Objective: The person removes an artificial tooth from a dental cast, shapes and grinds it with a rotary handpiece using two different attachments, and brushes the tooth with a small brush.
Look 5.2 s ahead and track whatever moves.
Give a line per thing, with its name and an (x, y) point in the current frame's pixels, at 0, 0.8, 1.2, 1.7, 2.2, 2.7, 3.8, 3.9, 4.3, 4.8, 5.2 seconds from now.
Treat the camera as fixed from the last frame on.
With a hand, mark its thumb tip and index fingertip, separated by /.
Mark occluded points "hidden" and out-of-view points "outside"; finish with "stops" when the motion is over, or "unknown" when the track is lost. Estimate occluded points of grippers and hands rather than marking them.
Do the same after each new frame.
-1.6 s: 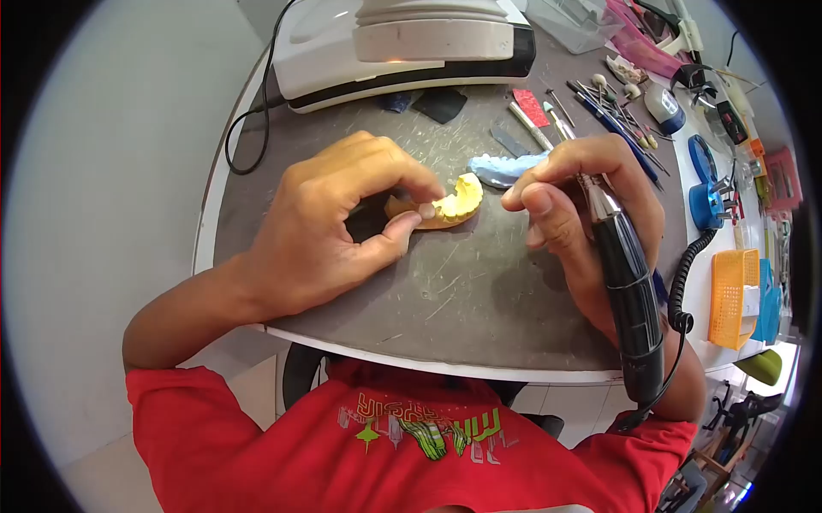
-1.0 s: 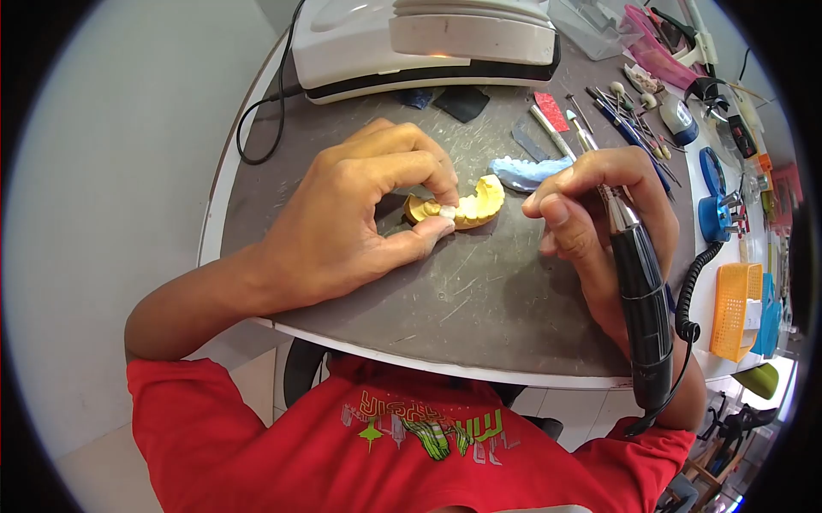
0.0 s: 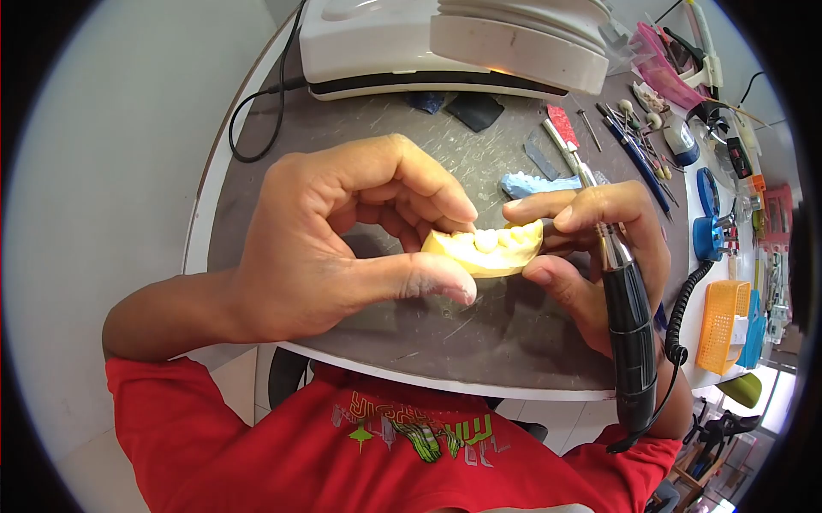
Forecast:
yellow dental cast: (485, 253) (502, 250) (493, 250) (498, 259) (487, 253) (475, 256) stops
white artificial tooth: (485, 240) (487, 249) (469, 251) (465, 251) (461, 251) (524, 143) hidden hidden hidden hidden hidden
black and silver rotary handpiece: (625, 301) (627, 302) (592, 313) (586, 319) (581, 316) (690, 300) (625, 259) stops
left hand: (456, 308)/(455, 212) (458, 294)/(465, 209) (442, 256)/(471, 188) (450, 263)/(464, 247) (440, 258)/(456, 238) (517, 143)/(526, 138) (503, 165)/(513, 153) (501, 161)/(513, 147) (503, 162)/(513, 145) (508, 160)/(514, 151) (508, 163)/(515, 155)
right hand: (527, 265)/(570, 209) (525, 272)/(576, 209) (497, 294)/(555, 243) (498, 298)/(545, 251) (498, 291)/(537, 244) (627, 218)/(609, 166) (531, 221)/(578, 173) (531, 222)/(579, 174) (536, 224)/(578, 175) (541, 231)/(584, 168) (536, 229)/(581, 175)

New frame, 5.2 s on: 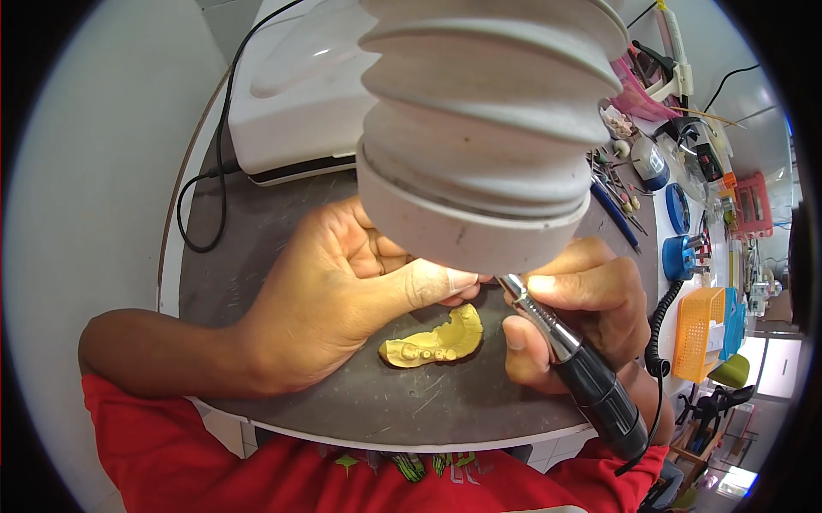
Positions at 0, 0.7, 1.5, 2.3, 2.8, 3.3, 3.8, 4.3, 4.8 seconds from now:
left hand: (462, 274)/(471, 249) (454, 272)/(467, 228) unknown
right hand: (493, 330)/(540, 287) (498, 326)/(542, 276) (498, 328)/(541, 278) (501, 337)/(549, 283) (511, 330)/(559, 270) (488, 323)/(533, 288) (498, 322)/(545, 284) (498, 328)/(546, 276) (505, 320)/(546, 274)

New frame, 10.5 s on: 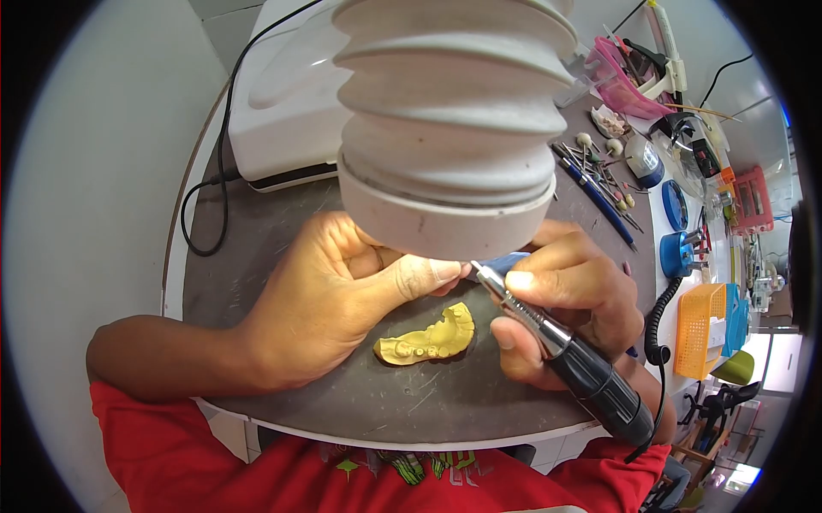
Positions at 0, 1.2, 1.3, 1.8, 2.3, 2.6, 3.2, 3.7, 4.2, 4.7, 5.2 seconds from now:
left hand: (451, 269)/(465, 232) (451, 262)/(470, 242) (448, 263)/(470, 240) (450, 260)/(467, 239) (452, 258)/(470, 243) (454, 260)/(471, 242) (453, 265)/(469, 251) (456, 265)/(472, 246) stops

